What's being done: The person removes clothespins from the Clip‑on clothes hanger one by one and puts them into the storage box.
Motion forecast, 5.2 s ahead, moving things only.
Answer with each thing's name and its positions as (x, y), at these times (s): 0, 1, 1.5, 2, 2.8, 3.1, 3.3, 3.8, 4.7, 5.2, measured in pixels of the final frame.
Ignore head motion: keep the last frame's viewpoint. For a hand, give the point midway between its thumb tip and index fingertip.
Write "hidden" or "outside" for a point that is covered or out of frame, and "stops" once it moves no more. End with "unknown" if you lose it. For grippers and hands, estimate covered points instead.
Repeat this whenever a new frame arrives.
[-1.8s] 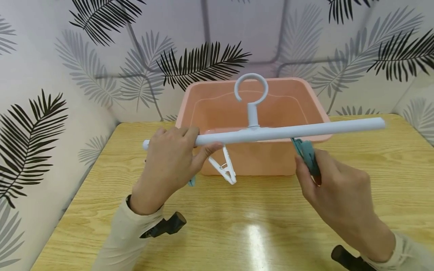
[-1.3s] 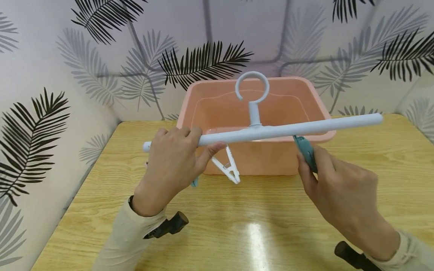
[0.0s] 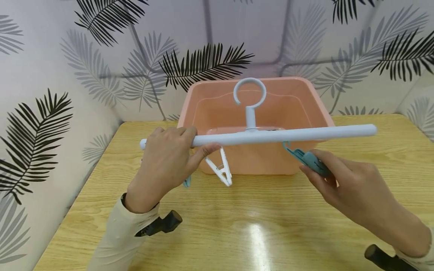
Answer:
light blue clip-on clothes hanger: (252, 137) (246, 146) (250, 148) (251, 152) (250, 155) stops
dark teal clothespin: (309, 160) (325, 156) (332, 145) (327, 141) (325, 129) (325, 122) (327, 115) (325, 107) (319, 100) (314, 99)
white clothespin: (222, 171) (216, 179) (219, 180) (220, 184) stops
light turquoise clothespin: (187, 182) (180, 189) (183, 190) (185, 193) stops
left hand: (203, 150) (199, 157) (202, 158) (204, 161) stops
right hand: (303, 166) (319, 162) (324, 150) (320, 136) (325, 129) (325, 124) (326, 118) (323, 111) (314, 107) (307, 104)

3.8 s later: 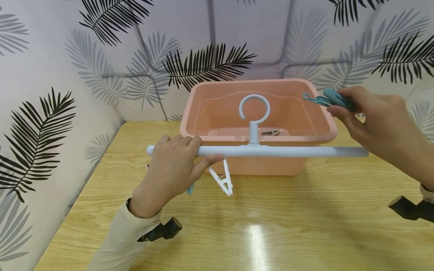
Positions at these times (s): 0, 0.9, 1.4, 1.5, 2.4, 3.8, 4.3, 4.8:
dark teal clothespin: (331, 99) (325, 94) (320, 93) (320, 93) (299, 95) (253, 79) (242, 85) (247, 110)
right hand: (326, 107) (316, 104) (309, 101) (308, 102) (293, 105) (255, 91) (246, 97) (254, 109)

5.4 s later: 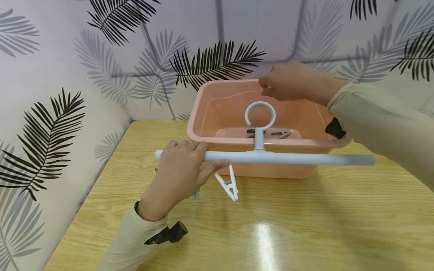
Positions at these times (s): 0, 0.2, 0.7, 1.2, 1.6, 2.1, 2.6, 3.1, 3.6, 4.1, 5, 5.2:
light blue clip-on clothes hanger: (259, 157) (260, 155) (264, 151) (266, 153) (264, 153) (264, 153) (277, 152) (278, 148) (283, 142) (304, 129) (286, 140) (282, 143)
white clothespin: (230, 186) (231, 185) (235, 182) (237, 182) (237, 182) (237, 181) (244, 185) (245, 181) (249, 174) (262, 160) (233, 160) (233, 160)
light turquoise clothespin: (196, 194) (197, 193) (200, 190) (203, 189) (203, 190) (202, 191) (208, 193) (208, 190) (210, 169) (222, 155) (195, 163) (207, 163)
left hand: (215, 162) (215, 161) (218, 158) (221, 159) (220, 160) (220, 160) (224, 160) (225, 156) (232, 157) (279, 187) (236, 166) (235, 166)
right hand: (263, 98) (267, 95) (297, 132) (294, 151) (295, 150) (298, 150) (315, 155) (316, 154) (319, 146) (340, 136) (324, 148) (319, 151)

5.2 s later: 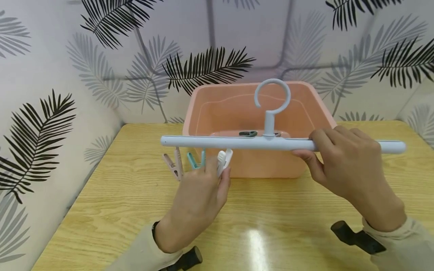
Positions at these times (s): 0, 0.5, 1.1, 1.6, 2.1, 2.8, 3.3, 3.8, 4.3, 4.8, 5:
light blue clip-on clothes hanger: (269, 143) (271, 138) (278, 134) (285, 131) (296, 131) (312, 144) (319, 154) (321, 156) (321, 158) stops
white clothespin: (223, 160) (218, 149) (218, 156) (208, 144) (194, 129) (186, 98) (196, 99) (200, 97) (205, 96) (208, 103) (212, 105)
light turquoise clothespin: (197, 163) (186, 153) (202, 147) (206, 159) (218, 153) (234, 164) (241, 174) (242, 179) (242, 181) stops
left hand: (225, 166) (218, 159) (218, 159) (207, 151) (188, 134) (185, 111) (190, 108) (196, 107) (201, 106) (206, 112) (209, 114)
right hand: (304, 150) (304, 150) (313, 143) (320, 139) (328, 139) (342, 151) (349, 159) (352, 161) (354, 162) (351, 163) (350, 164)

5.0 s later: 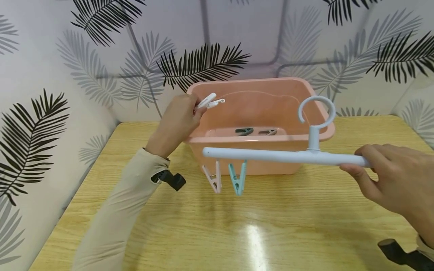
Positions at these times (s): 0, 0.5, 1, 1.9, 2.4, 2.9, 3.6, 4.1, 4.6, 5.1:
light blue clip-on clothes hanger: (313, 157) (314, 157) (314, 157) (303, 148) (293, 143) (287, 144) (284, 144) (290, 142) stops
light turquoise clothespin: (238, 181) (239, 182) (239, 181) (229, 175) (222, 171) (223, 174) (222, 172) (219, 165) (212, 162) (210, 160)
left hand: (205, 112) (208, 114) (206, 114) (214, 153) (221, 171) (228, 174) (233, 166) (231, 165) (222, 164) (212, 163)
right hand: (344, 161) (346, 161) (346, 161) (333, 152) (323, 146) (318, 148) (316, 149) (322, 148) stops

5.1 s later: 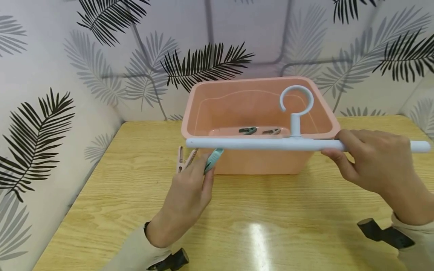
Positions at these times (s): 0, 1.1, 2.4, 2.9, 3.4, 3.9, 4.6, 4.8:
light turquoise clothespin: (213, 160) (202, 155) (183, 140) (170, 131) (182, 115) (187, 110) (193, 104) (194, 104)
left hand: (216, 162) (204, 159) (183, 143) (173, 136) (183, 124) (189, 120) (195, 113) (196, 113)

